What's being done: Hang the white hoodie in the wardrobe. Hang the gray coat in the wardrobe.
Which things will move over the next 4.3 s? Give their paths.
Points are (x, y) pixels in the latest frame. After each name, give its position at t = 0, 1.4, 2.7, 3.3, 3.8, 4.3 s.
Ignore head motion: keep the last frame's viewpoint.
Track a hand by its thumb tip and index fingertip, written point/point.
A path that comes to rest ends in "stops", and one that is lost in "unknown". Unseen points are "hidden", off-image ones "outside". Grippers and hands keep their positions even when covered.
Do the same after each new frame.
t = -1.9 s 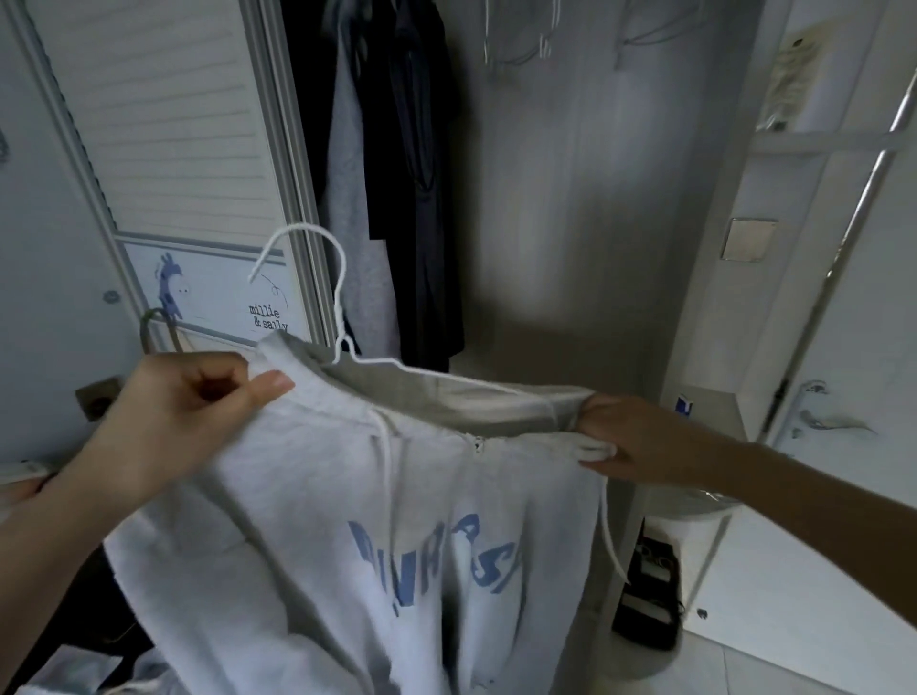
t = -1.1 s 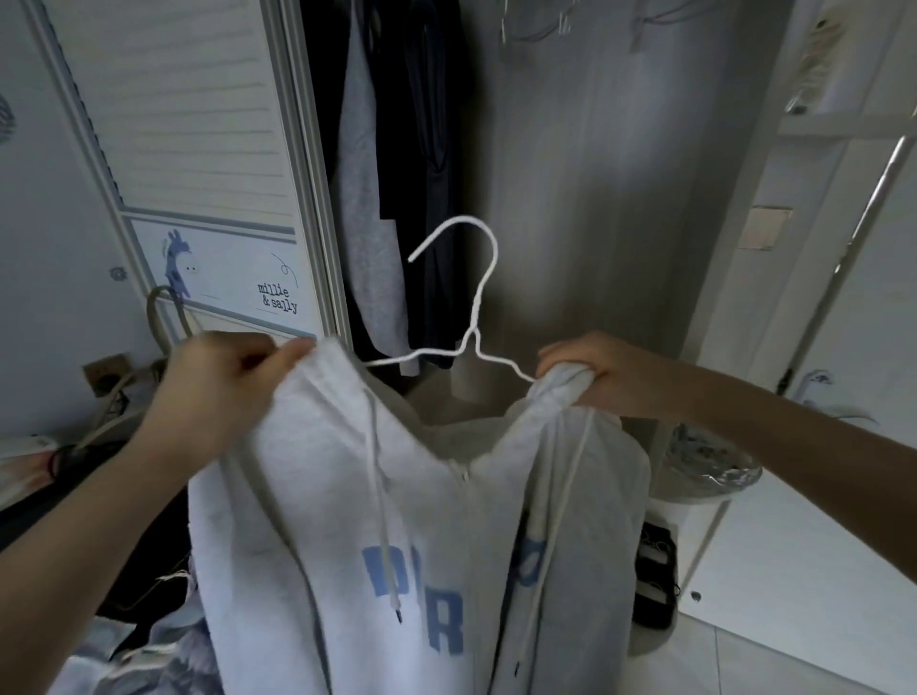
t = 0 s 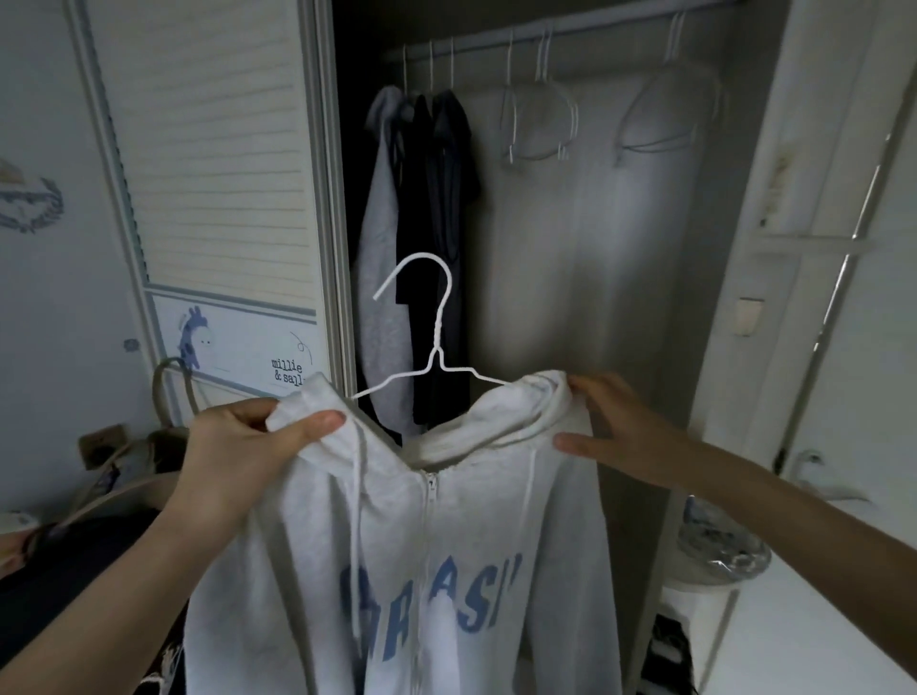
white hoodie with blue letters: (423, 559) (489, 300) (473, 185) (477, 220) (455, 241) (455, 241)
white wire hanger: (436, 361) (488, 105) (473, 50) (470, 83) (450, 98) hidden
left hand: (340, 423)/(314, 429) (521, 302)/(515, 258) (468, 185)/(450, 167) (474, 237)/(460, 192) (398, 322)/(409, 308) outside
right hand: (552, 446)/(557, 389) (498, 118)/(513, 132) (470, 64)/(476, 68) (462, 113)/(473, 116) (402, 241)/(403, 227) outside

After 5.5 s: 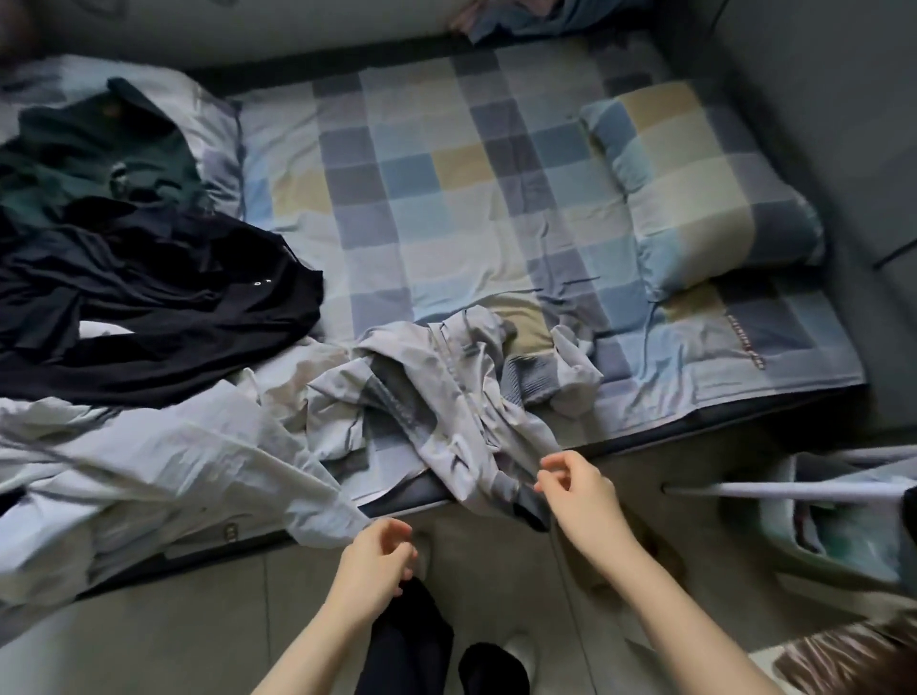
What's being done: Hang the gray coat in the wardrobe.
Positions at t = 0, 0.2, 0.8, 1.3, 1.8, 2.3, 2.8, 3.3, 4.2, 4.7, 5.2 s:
gray coat with ribbed collar: (451, 401) (451, 401) (465, 389) (466, 378) (464, 387) (511, 368) (759, 627) outside hidden hidden hidden
left hand: (403, 556)/(414, 542) (420, 474)/(424, 469) (475, 447)/(482, 440) (499, 392)/(490, 397) (486, 416)/(482, 436) (505, 265)/(506, 268) (908, 412)/(805, 491) outside unknown
right hand: (543, 478)/(540, 469) (528, 454)/(527, 451) (495, 482)/(493, 485) (543, 437)/(518, 449) (546, 421)/(544, 420) (567, 369)/(560, 383) outside unknown

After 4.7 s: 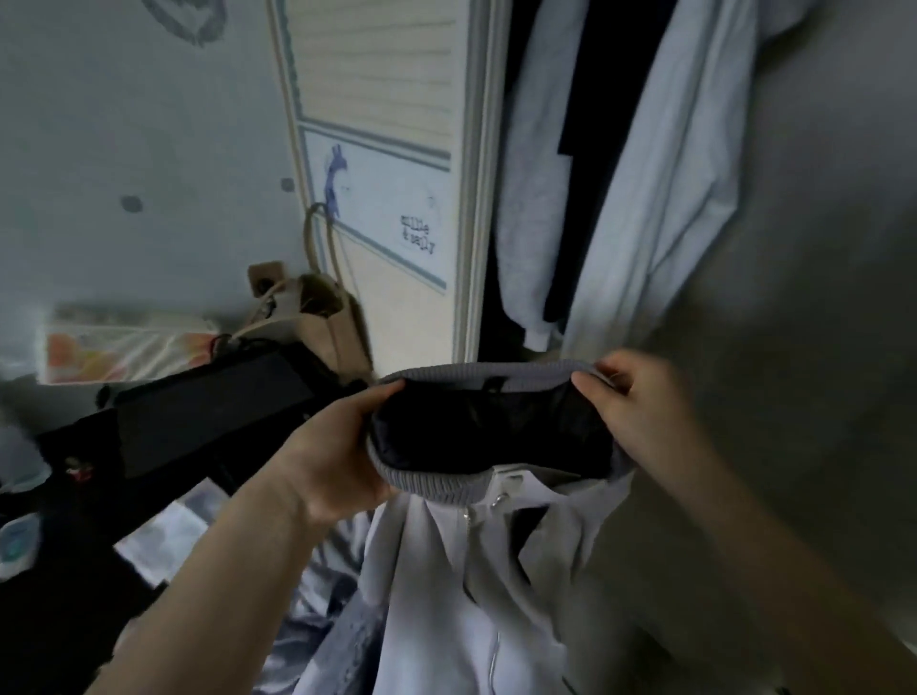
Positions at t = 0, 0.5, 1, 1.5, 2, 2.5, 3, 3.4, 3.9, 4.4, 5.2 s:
gray coat with ribbed collar: (487, 537) (593, 393) (577, 257) (560, 143) (560, 130) (557, 137) (519, 189) (503, 282) (519, 344) (533, 355) (562, 363)
white wire hanger: hidden hidden outside outside outside outside outside outside (805, 223) outside (754, 198)
left hand: (407, 392)/(447, 399) (539, 242)/(555, 251) (614, 59)/(613, 90) outside outside/(588, 16) outside/(574, 31) (555, 26)/(553, 55) (570, 69)/(558, 95) (596, 164)/(589, 165) (599, 170)/(595, 173) (692, 164)/(694, 168)
right hand: (571, 372)/(596, 393) (704, 274)/(710, 293) (702, 188)/(704, 203) outside outside outside (736, 7)/outside (759, 64)/(721, 79) (754, 211)/(719, 206) (816, 190)/(772, 188) (707, 190)/(746, 179)

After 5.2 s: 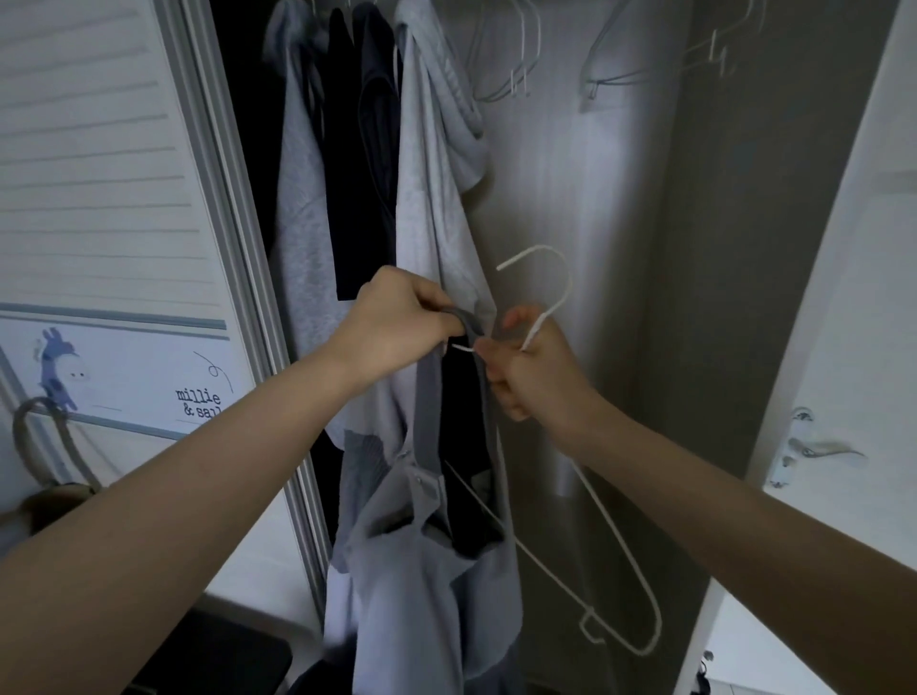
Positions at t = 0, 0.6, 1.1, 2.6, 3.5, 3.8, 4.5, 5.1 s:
gray coat with ribbed collar: (423, 530) (422, 513) (385, 465) (439, 482) (430, 526) (449, 532) (482, 507) (520, 479)
white wire hanger: (519, 355) (519, 303) (398, 229) (318, 315) (343, 419) (447, 359) (491, 282) (554, 236)
left hand: (460, 320)/(463, 324) (476, 355)/(431, 370) (373, 263)/(334, 307) (298, 357)/(258, 390) (305, 448)/(259, 465) (412, 387)/(369, 420) (354, 345)/(360, 363) (319, 348)/(349, 382)
right hand: (479, 340)/(504, 331) (482, 264)/(502, 288) (450, 419)/(448, 416) (576, 303)/(585, 303) (592, 407)/(618, 410) (474, 407)/(487, 416) (546, 302)/(611, 340) (608, 252)/(677, 306)

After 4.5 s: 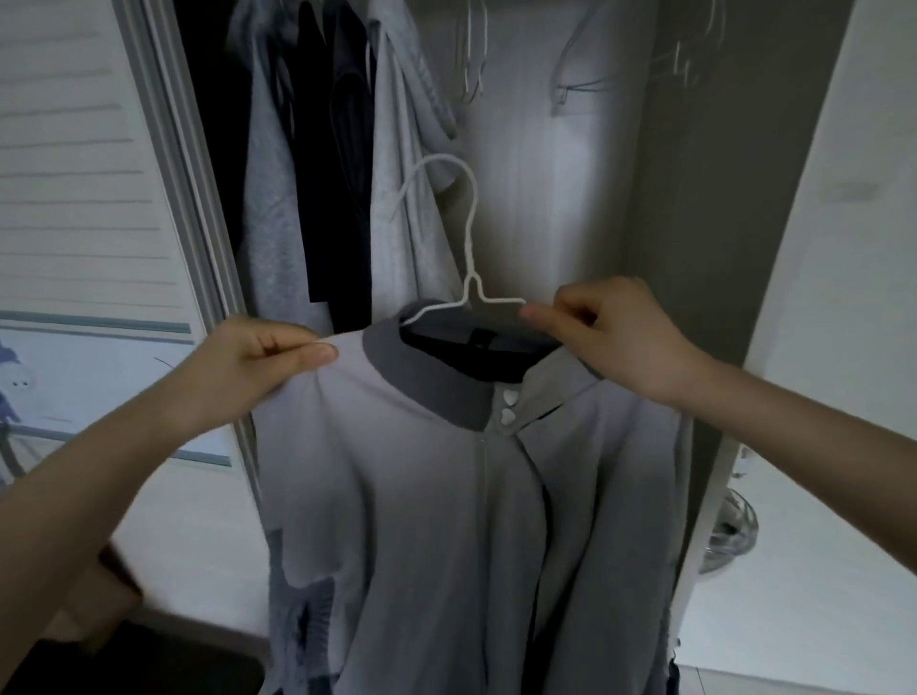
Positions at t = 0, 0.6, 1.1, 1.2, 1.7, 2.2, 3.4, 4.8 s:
white hoodie with blue letters: (411, 186) (411, 186) (411, 186) (411, 186) (411, 186) (411, 186) (385, 205) (390, 118)
gray coat with ribbed collar: (466, 509) (502, 481) (482, 471) (473, 464) (431, 435) (450, 366) (540, 189) (455, 147)
white wire hanger: (471, 284) (534, 228) (507, 215) (489, 213) (376, 182) (407, 112) outside outside
left hand: (331, 348)/(337, 366) (294, 351)/(325, 386) (300, 317)/(320, 319) (341, 271)/(355, 304) (322, 258)/(313, 293) (343, 220)/(308, 254) (379, 212)/(389, 189) (444, 155)/(411, 74)
right hand: (526, 304)/(589, 340) (586, 254)/(651, 307) (567, 246)/(635, 294) (546, 244)/(613, 290) (552, 251)/(570, 304) (546, 168)/(548, 228) outside outside

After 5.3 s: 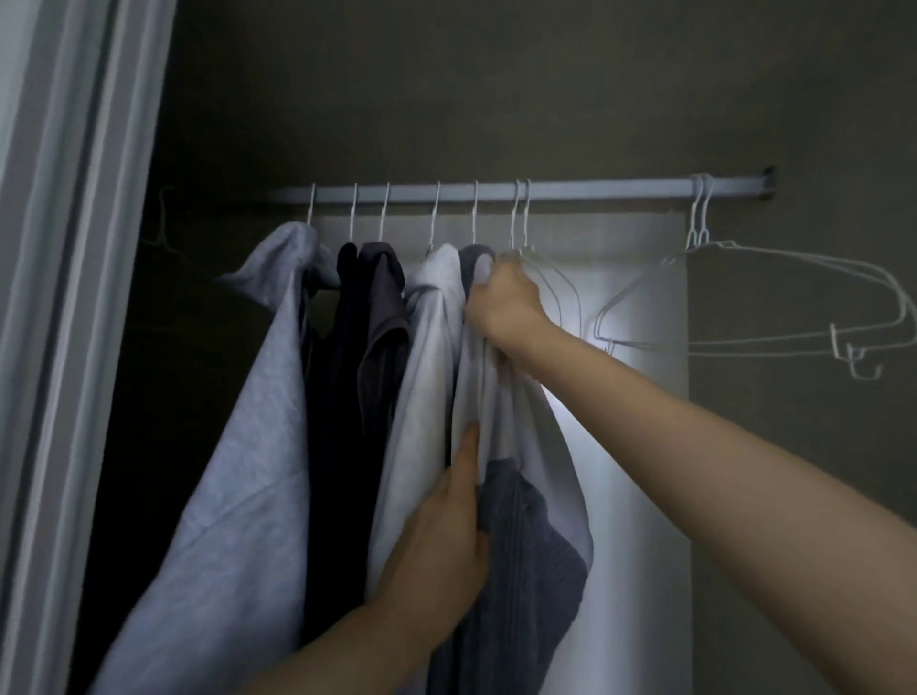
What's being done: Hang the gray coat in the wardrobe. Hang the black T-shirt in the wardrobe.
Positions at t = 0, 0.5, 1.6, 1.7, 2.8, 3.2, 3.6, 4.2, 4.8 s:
gray coat with ribbed collar: (516, 487) (518, 625) hidden hidden hidden hidden hidden hidden hidden
white wire hanger: (474, 234) (487, 220) hidden hidden hidden hidden hidden hidden hidden
left hand: (473, 515)/(473, 427) outside unknown
right hand: (486, 279)/(498, 270) (469, 477)/(473, 427) unknown

